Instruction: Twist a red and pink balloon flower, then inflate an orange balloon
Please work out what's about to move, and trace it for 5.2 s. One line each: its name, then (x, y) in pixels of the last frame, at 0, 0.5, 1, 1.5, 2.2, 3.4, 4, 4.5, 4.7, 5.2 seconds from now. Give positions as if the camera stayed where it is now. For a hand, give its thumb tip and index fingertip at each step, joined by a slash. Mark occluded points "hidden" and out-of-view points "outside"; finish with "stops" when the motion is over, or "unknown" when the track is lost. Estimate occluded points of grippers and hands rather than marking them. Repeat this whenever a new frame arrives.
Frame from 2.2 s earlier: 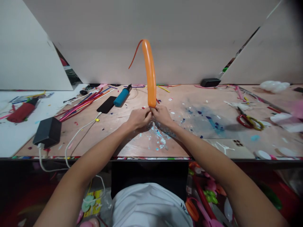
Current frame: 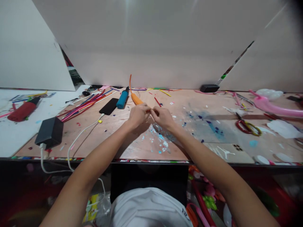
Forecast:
long orange balloon: (137, 100) (148, 99) (152, 101) (167, 94) (157, 93) (150, 85) (152, 89) (141, 86) (141, 87) (145, 96)
left hand: (150, 111)/(151, 113) (152, 107)/(156, 108) (156, 112)/(162, 107) (153, 118)/(158, 106) (151, 113)/(154, 110) (144, 99)/(139, 106) (140, 96)/(138, 108) (147, 98)/(150, 102) (145, 96)/(148, 100) unknown
right hand: (151, 111)/(152, 115) (153, 108)/(153, 106) (156, 106)/(154, 109) (159, 109)/(158, 110) (155, 112)/(152, 113) (154, 117)/(149, 116) (154, 117)/(148, 114) (151, 121)/(145, 121) (147, 128)/(142, 127) (141, 130)/(143, 131)

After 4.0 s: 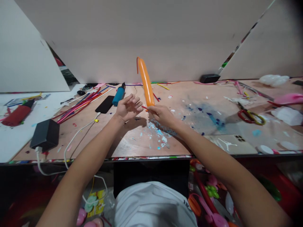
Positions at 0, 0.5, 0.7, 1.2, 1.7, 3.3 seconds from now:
long orange balloon: (146, 83) (134, 80) (134, 81) (139, 91) (142, 98) (146, 103)
blue balloon hand pump: (119, 95) (119, 95) (119, 95) (119, 95) (119, 95) (131, 94)
left hand: (133, 91)/(132, 104) (141, 92)/(145, 97) (139, 90)/(143, 95) unknown
right hand: (151, 112)/(145, 109) (148, 117)/(142, 117) (143, 124)/(139, 123) (137, 126)/(140, 127) (139, 126)/(141, 129) (151, 103)/(150, 99)

